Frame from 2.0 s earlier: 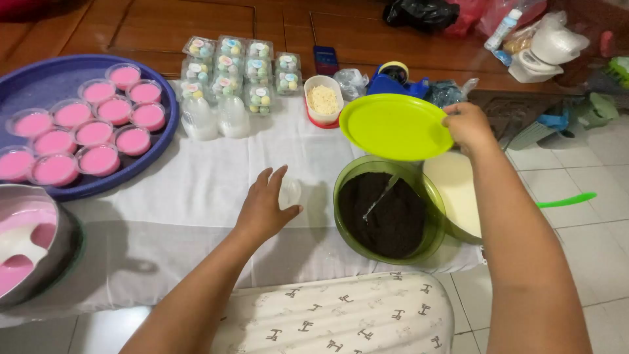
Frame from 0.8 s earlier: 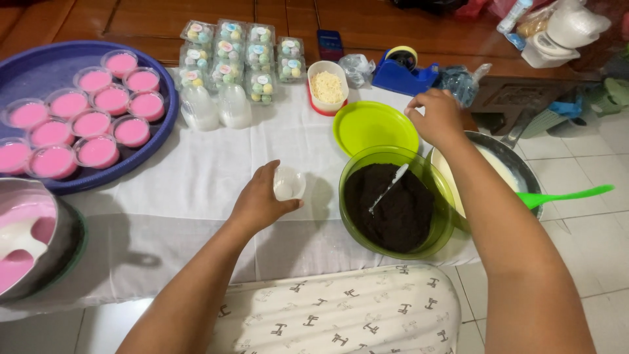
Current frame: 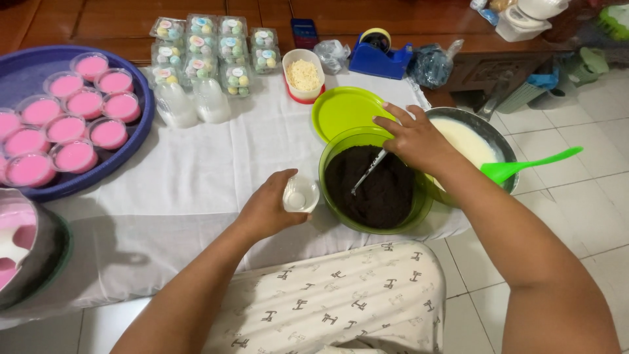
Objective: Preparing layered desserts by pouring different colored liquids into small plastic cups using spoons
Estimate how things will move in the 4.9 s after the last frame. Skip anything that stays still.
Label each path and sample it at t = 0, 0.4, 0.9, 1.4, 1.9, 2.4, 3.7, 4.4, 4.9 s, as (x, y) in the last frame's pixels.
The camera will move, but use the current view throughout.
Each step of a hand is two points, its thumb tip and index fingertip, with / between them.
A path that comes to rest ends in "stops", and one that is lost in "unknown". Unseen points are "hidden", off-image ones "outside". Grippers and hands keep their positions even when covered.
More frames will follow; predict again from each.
metal spoon: (369, 172) (374, 181) (366, 186) (385, 167) (386, 179) (395, 176) (400, 182) (398, 181) (426, 163)
stack of clear plastic cups: (300, 196) (306, 199) (306, 199) (305, 199) (307, 201) (306, 204) (311, 211) (302, 206) (302, 206)
small clear plastic cup: hidden hidden hidden hidden hidden hidden (306, 197) (312, 171) (366, 175)
left hand: (305, 216)/(293, 171) (310, 219)/(300, 174) (311, 220)/(300, 174) (313, 217)/(297, 176) (312, 206)/(297, 174) (289, 186)/(291, 184) (291, 201)/(307, 192) (326, 197)/(302, 135) (379, 204)/(364, 151)
right hand: (388, 145)/(389, 146) (400, 168)/(394, 168) (382, 177)/(372, 179) (410, 157)/(409, 160) (401, 176)/(398, 178) (418, 178)/(422, 175) (426, 187)/(425, 186) (423, 188)/(422, 186) (454, 166)/(455, 166)

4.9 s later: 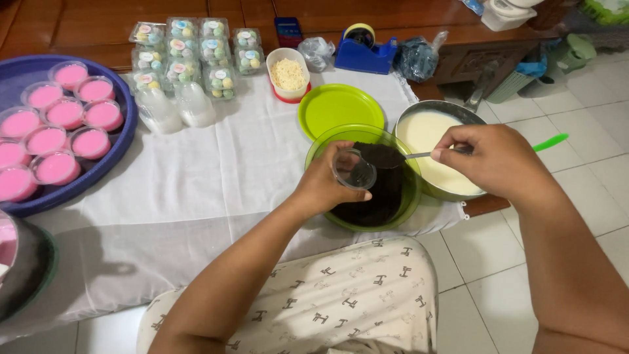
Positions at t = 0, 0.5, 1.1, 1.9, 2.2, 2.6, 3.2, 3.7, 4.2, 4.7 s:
metal spoon: (410, 155) (380, 162) (383, 169) (385, 166) (385, 167) (381, 167) (383, 163) (384, 160) (385, 159) (407, 148)
small clear plastic cup: (353, 170) (353, 168) (361, 172) (360, 167) (359, 168) (353, 166) (353, 165) (354, 162) (354, 163) (341, 157)
left hand: (366, 199)/(350, 146) (351, 194)/(358, 146) (363, 204)/(362, 146) (368, 189)/(357, 142) (369, 193)/(345, 131) (375, 188)/(338, 151) (372, 187)/(333, 132) (366, 182)/(327, 126) (364, 179)/(331, 129) (353, 182)/(329, 121)
right hand: (438, 157)/(440, 157) (398, 153)/(408, 161) (408, 163)/(420, 159) (408, 164)/(418, 160) (407, 166)/(415, 160) (403, 166)/(412, 164) (406, 164)/(416, 166) (408, 163)/(417, 165) (406, 162)/(415, 164) (428, 154)/(437, 165)

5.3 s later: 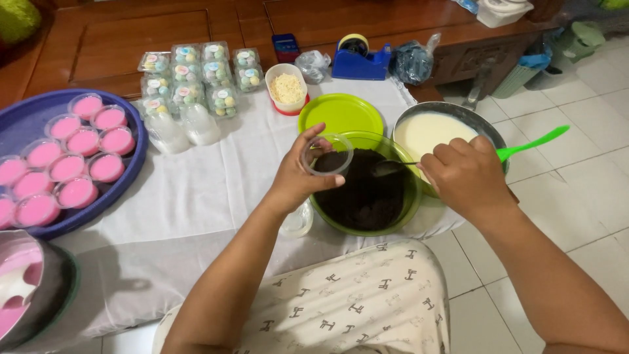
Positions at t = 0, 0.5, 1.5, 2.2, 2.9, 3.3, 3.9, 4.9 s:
metal spoon: (405, 163) (378, 171) (391, 183) (409, 192) stops
green plastic ladle: (518, 149) (518, 149) (518, 149) (492, 150) (507, 133) (443, 128) (440, 139) (445, 148)
small clear plastic cup: (327, 156) (348, 173) (325, 157) (341, 165) (350, 164) (348, 168) stops
left hand: (337, 182)/(324, 128) (363, 192)/(331, 144) (344, 176)/(310, 124) (355, 194)/(342, 141) (358, 186)/(351, 142) (359, 197)/(349, 145) stops
right hand: (426, 158)/(434, 166) (405, 171)/(417, 169) (412, 179)/(418, 185) (510, 136)/(496, 130) (526, 132)/(526, 140) (450, 130)/(453, 135) (448, 140)/(450, 145) (450, 153)/(445, 152)

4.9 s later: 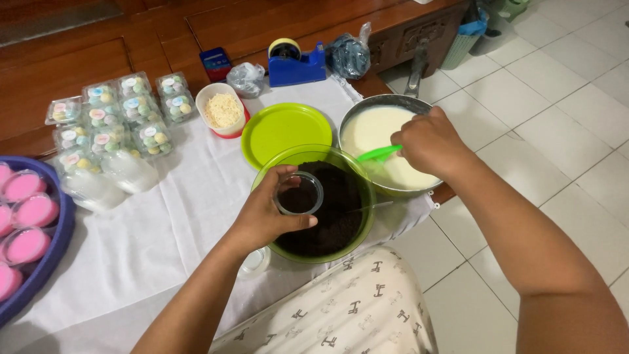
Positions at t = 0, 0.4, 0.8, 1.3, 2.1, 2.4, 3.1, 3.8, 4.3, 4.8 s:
green plastic ladle: (395, 149) (405, 142) (385, 148) (401, 148) (419, 146) (434, 150) (444, 149) (439, 139) (422, 142) (415, 147)
small clear plastic cup: (298, 195) (297, 194) (296, 193) (297, 194) (309, 181) (325, 167) (347, 158) (357, 158) stops
left hand: (314, 224)/(294, 170) (314, 223)/(292, 170) (314, 223)/(290, 168) (314, 224)/(293, 169) (325, 207)/(300, 159) (340, 191)/(316, 146) (362, 180)/(339, 139) (369, 181)/(352, 138) (370, 183)/(351, 138) (364, 181)/(350, 140)
right hand: (402, 151)/(398, 150) (415, 139)/(421, 144) (394, 146)/(396, 153) (412, 146)/(409, 149) (429, 147)/(424, 149) (444, 152)/(441, 153) (457, 151)/(452, 153) (452, 141)/(450, 140) (434, 140)/(430, 136) (427, 140)/(424, 135)

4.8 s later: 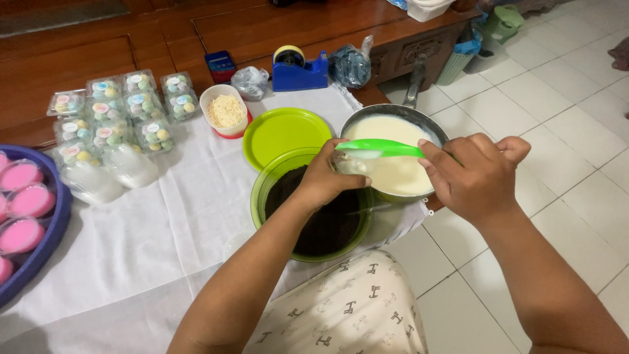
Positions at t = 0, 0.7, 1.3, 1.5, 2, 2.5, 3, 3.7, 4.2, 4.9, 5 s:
green plastic ladle: (416, 151) (417, 158) (424, 159) (424, 159) (428, 162) (445, 152) (413, 187) (405, 214) stops
small clear plastic cup: (354, 164) (354, 169) (358, 174) (360, 172) (362, 172) (357, 173) (289, 170) (147, 221) (86, 224) (76, 230) (65, 235)
left hand: (363, 184)/(351, 144) (363, 188)/(352, 151) (368, 198)/(351, 151) (372, 191)/(351, 153) (373, 194)/(357, 153) (365, 199)/(354, 151) (294, 193)/(288, 144) (177, 228)/(139, 201) (115, 219)/(68, 219) (113, 223)/(40, 227) (105, 223)/(35, 226)
right hand: (427, 146)/(424, 141) (428, 155)/(427, 149) (434, 162)/(433, 157) (434, 166)/(428, 162) (435, 165)/(429, 163) (455, 156)/(449, 153) (433, 192)/(430, 190) (317, 229)/(318, 214) (309, 226)/(310, 217) (323, 215)/(327, 193) (335, 202)/(340, 183)

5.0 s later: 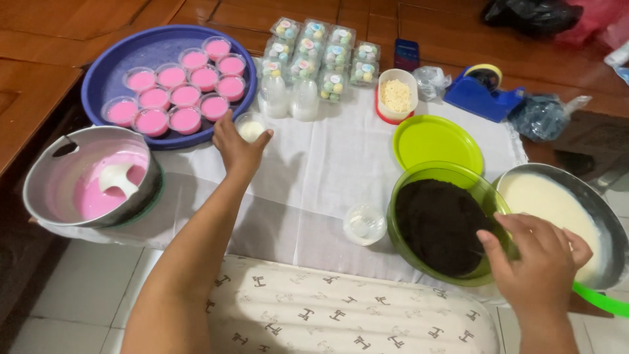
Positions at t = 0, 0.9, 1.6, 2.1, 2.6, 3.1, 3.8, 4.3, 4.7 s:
metal spoon: hidden (478, 240) (472, 230) (475, 234) (475, 240) (490, 236) (499, 242) (507, 220) (509, 209)
small clear plastic cup: (251, 129) (270, 134) stops
small clear plastic cup: hidden hidden hidden hidden (369, 216) (376, 195) (422, 192) (462, 214) (457, 220)
left hand: (271, 135)/(233, 111) (359, 243)/(371, 205) (368, 210)/(373, 206) (362, 204)/(370, 206) (359, 203)/(370, 200) (358, 193)/(375, 187) (433, 221)/(423, 177) (462, 248)/(470, 200) (451, 251)/(463, 203)
right hand: (483, 235)/(497, 221) (514, 244)/(511, 244) (498, 243)/(496, 241) (501, 247)/(500, 246) (503, 252)/(501, 254) (516, 250)/(514, 251) (528, 254)/(525, 257) (543, 226)/(551, 222) (552, 210)/(567, 220)

